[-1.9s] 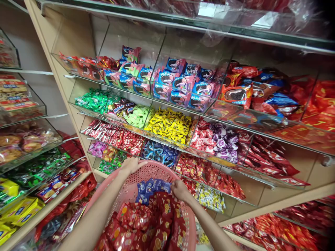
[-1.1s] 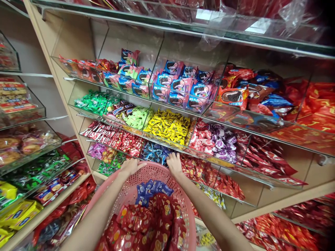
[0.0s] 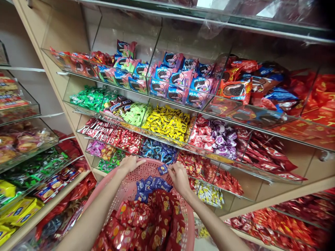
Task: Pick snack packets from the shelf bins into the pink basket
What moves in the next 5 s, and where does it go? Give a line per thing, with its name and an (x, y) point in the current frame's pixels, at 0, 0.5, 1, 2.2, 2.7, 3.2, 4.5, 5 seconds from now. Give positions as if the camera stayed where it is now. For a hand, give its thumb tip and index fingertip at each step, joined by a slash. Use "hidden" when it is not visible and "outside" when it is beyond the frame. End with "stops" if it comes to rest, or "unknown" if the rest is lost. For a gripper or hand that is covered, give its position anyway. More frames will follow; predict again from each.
small blue candy packet: (163, 169) (163, 181) (164, 184) hidden hidden hidden hidden hidden
small blue candy packet: hidden hidden hidden hidden hidden (167, 164) (162, 178) (162, 178)
right hand: (170, 168)/(169, 171) (169, 181)/(168, 186) (171, 167)/(172, 169) (164, 148)/(164, 151) unknown

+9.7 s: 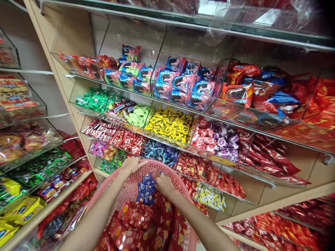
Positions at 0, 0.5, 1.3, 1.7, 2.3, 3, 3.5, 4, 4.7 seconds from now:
small blue candy packet: hidden hidden hidden hidden (169, 160) (156, 176) (155, 177) hidden hidden
right hand: (156, 184)/(155, 180) (159, 175)/(160, 177) (156, 170)/(158, 170) (171, 153)/(169, 151) (172, 159)/(171, 161) (159, 175)/(160, 172) (169, 156)/(167, 153) (169, 150)/(165, 146) (158, 167)/(155, 156)

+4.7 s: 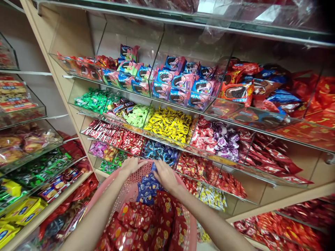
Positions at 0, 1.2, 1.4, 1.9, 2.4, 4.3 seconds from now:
small blue candy packet: (154, 168) (153, 177) (153, 178) hidden hidden hidden
right hand: (158, 167)/(155, 157) (159, 179)/(158, 174) (165, 167)/(163, 164) (173, 155)/(170, 150) (173, 154)/(171, 151) (170, 153)/(168, 153)

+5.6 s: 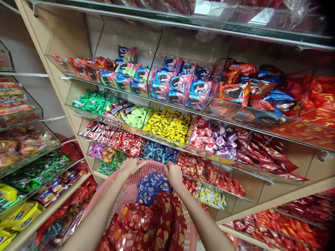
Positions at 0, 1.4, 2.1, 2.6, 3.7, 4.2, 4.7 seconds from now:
right hand: (166, 166)/(167, 167) (169, 154)/(169, 155) (166, 177)/(169, 185) (169, 182)/(170, 191) (170, 153)/(169, 153) (161, 174)/(161, 179) (156, 182)/(158, 187)

